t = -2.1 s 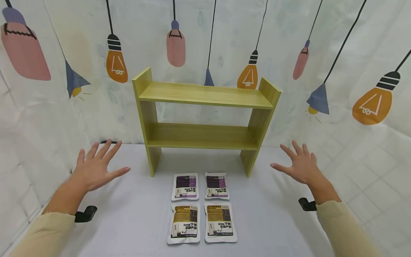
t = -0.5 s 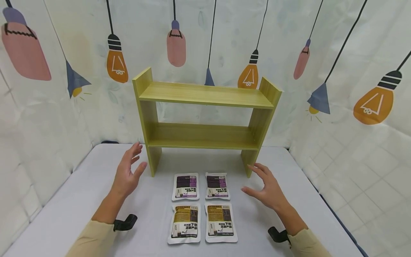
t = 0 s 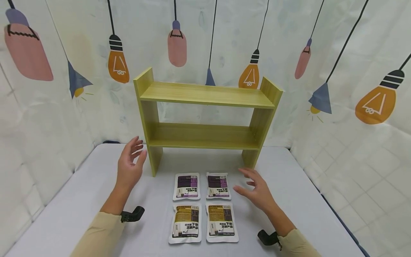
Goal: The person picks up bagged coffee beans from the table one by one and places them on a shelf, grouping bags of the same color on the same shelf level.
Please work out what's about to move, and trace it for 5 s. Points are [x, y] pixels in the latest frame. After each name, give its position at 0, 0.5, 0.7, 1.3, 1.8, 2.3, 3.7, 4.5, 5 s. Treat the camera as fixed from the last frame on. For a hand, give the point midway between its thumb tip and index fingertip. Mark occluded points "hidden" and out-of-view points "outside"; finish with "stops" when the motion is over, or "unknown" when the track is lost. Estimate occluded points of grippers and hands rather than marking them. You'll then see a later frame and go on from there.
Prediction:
left hand: [134, 144] [136, 137] [137, 134] [140, 128] [140, 126] stops
right hand: [230, 180] [223, 180] [221, 179] [215, 180] [211, 182] [211, 184] [210, 188] [210, 186] [212, 184]

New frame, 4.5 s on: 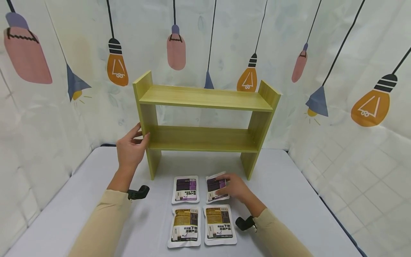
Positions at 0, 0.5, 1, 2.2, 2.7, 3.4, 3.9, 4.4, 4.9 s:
purple and white coffee bag: [217, 188] [218, 186] [222, 182] [228, 172] [231, 167] [236, 160] [239, 153] [242, 145] [245, 136]
right hand: [209, 189] [211, 187] [215, 182] [223, 171] [226, 166] [231, 159] [235, 151] [238, 144] [241, 134]

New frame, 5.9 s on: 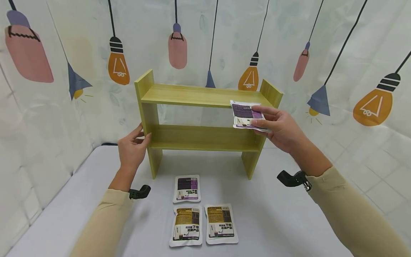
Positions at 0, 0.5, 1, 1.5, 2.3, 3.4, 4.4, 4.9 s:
purple and white coffee bag: [249, 116] [248, 111] [247, 107] [246, 105] [244, 101] [241, 98] [240, 96] [240, 95]
right hand: [246, 112] [245, 108] [245, 108] [244, 105] [244, 103] [244, 102] [243, 100] [243, 99]

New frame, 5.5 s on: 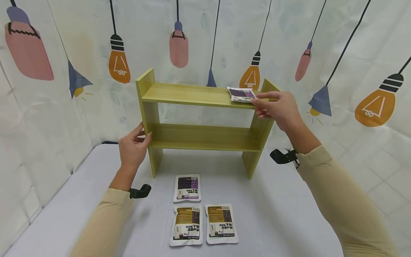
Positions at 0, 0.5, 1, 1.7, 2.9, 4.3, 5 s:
right hand: [248, 97] [250, 105] [243, 123] [230, 146] [205, 172] [186, 182] [183, 184]

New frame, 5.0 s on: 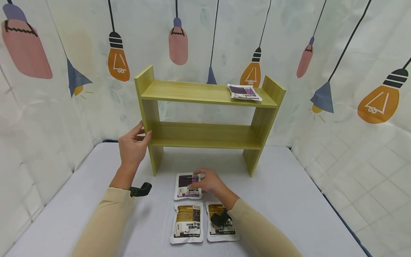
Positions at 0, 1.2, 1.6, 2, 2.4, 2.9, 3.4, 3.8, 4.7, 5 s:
purple and white coffee bag: [188, 186] [187, 186] [186, 186] [186, 185] [187, 185] [188, 183] [189, 181] [191, 180] [192, 177] [193, 176]
right hand: [184, 183] [183, 188] [182, 187] [182, 185] [183, 185] [184, 183] [185, 181] [187, 179] [190, 177] [191, 175]

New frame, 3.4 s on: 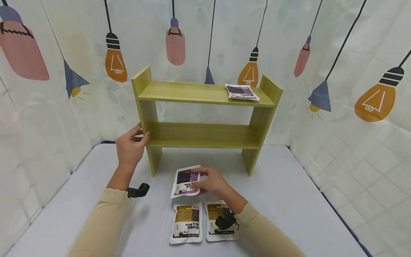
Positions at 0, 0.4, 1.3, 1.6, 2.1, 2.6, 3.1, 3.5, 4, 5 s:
purple and white coffee bag: [187, 181] [189, 180] [191, 177] [191, 176] [191, 172] [189, 166] [189, 159] [188, 153] [186, 145] [183, 125]
right hand: [183, 182] [186, 180] [188, 177] [190, 175] [190, 170] [189, 164] [189, 157] [188, 151] [187, 143] [184, 121]

